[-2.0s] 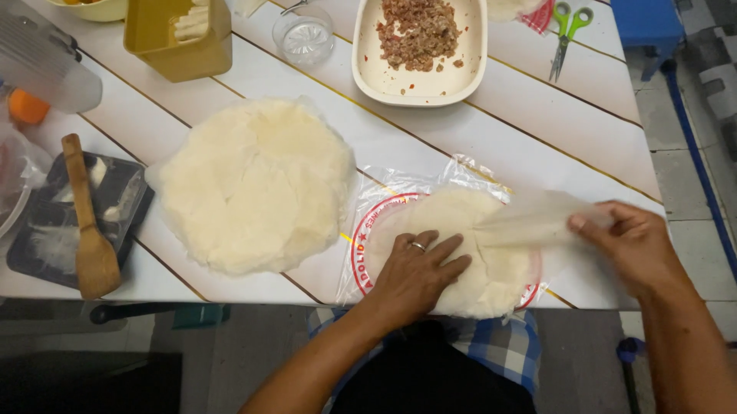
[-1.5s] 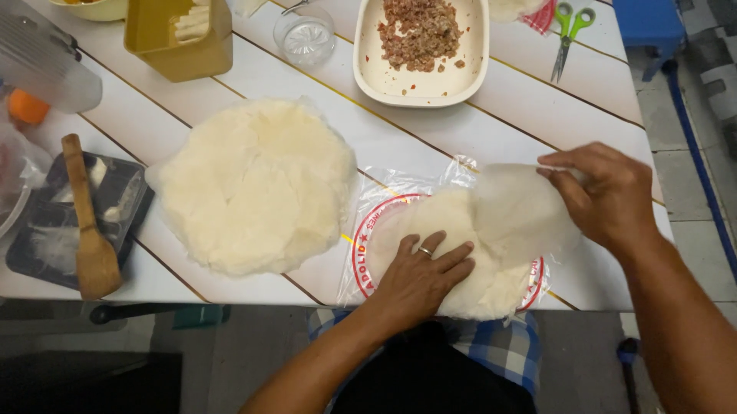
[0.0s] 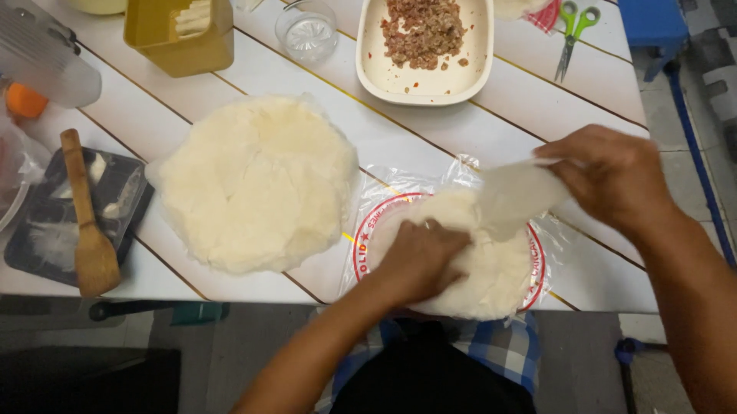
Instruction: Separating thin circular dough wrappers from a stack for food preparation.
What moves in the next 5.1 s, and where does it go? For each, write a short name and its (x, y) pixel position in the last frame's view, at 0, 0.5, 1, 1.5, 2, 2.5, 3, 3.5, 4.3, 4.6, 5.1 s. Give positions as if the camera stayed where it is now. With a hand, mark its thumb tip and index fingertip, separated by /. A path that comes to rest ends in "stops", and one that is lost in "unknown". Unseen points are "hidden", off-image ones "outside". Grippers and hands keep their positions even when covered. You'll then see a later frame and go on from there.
thin translucent dough wrapper: (516, 193) (494, 186) (497, 175) (466, 177) (464, 177) (463, 174) (462, 174) (451, 173) (463, 170) (459, 171) (453, 180)
left hand: (461, 276)/(470, 241) (499, 186)/(499, 182) (479, 166)/(480, 160) (456, 156)/(459, 150) (458, 153)/(454, 149) (458, 145)/(453, 143) (455, 137)/(450, 138) (446, 154)/(436, 143) (482, 169)/(471, 160) (479, 167)/(466, 160) (472, 183)/(454, 163)
right hand: (544, 165)/(537, 156) (505, 183)/(522, 170) (474, 251)/(479, 236) (476, 252)/(477, 239) (477, 253)/(480, 241) (479, 252)/(480, 240) (478, 253)/(478, 243) (480, 226)/(486, 206) (477, 223)/(486, 201) (473, 222)/(478, 225) (475, 226)/(481, 230)

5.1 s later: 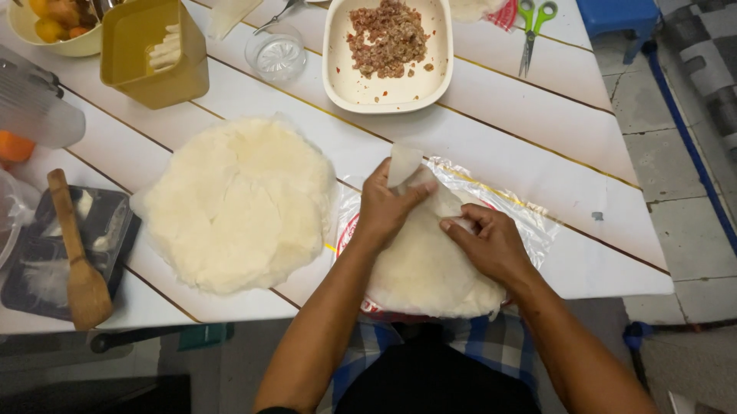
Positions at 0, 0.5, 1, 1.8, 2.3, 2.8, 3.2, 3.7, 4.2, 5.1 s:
thin translucent dough wrapper: (419, 184) (421, 181) (421, 184) (388, 209) (354, 249) (263, 194) (196, 128) (241, 178) (246, 176) hidden
left hand: (436, 185)/(419, 167) (446, 201)/(421, 154) (449, 196)/(415, 161) (380, 221)/(359, 181) (337, 272)/(317, 218) (259, 181)/(258, 142) (160, 91)/(146, 54) (175, 164)/(163, 146) (173, 166)/(162, 149) (390, 316)/(380, 294)
right hand: (448, 226)/(455, 230) (448, 228)/(453, 238) (447, 230)/(453, 238) (448, 236)/(451, 242) (442, 236)/(446, 243) (446, 235)/(455, 247) (450, 234)/(460, 245) (452, 230)/(457, 238) (451, 231)/(457, 235) (460, 237)/(460, 229)

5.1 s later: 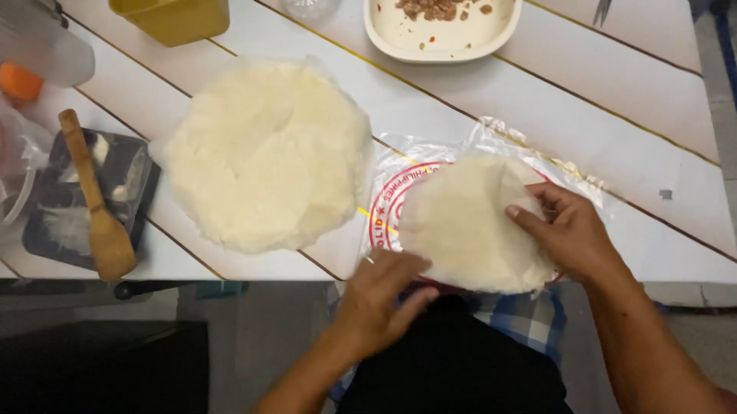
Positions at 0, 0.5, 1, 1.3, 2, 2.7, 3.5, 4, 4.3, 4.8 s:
left hand: (435, 291)/(426, 267) (435, 301)/(444, 301) (431, 273)/(429, 283) (446, 268)/(438, 275) (446, 271)/(444, 273) (454, 284)/(455, 284) (454, 267)/(439, 260) (435, 259)/(424, 243) (446, 263)/(435, 240) (451, 256)/(438, 235)
right hand: (511, 209)/(511, 201) (510, 262)/(513, 231) (507, 276)/(523, 248) (456, 291)/(456, 266) (457, 269)/(452, 241) (455, 263)/(458, 238) (458, 263)/(461, 252) (470, 258)/(477, 251) (455, 264)/(466, 237) (459, 257)/(462, 259)

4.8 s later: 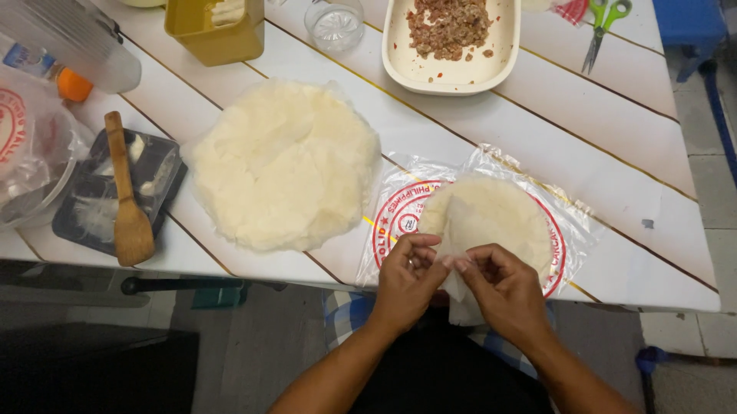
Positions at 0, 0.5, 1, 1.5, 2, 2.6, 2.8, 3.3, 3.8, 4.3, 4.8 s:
small stack of round dough wrappers: (488, 232) (493, 232) (498, 235) (495, 242) stops
left hand: (450, 261)/(439, 242) (458, 238)/(449, 248) (469, 240)/(463, 248) (472, 220)/(465, 228) (476, 222)/(468, 233) (462, 225)/(458, 238) (471, 216)/(463, 219) (465, 219)/(461, 228) (465, 223)/(462, 232) (488, 243)/(478, 245) (474, 225)/(467, 226)
right hand: (457, 262)/(460, 266) (485, 253)/(490, 257) (498, 229)/(497, 236) (486, 249)/(482, 251) (483, 234)/(491, 225) (512, 211)/(511, 223) (493, 231)/(494, 240) (491, 225)/(498, 238) (499, 223)/(502, 235) (492, 218)/(491, 217) (506, 214)/(504, 218)

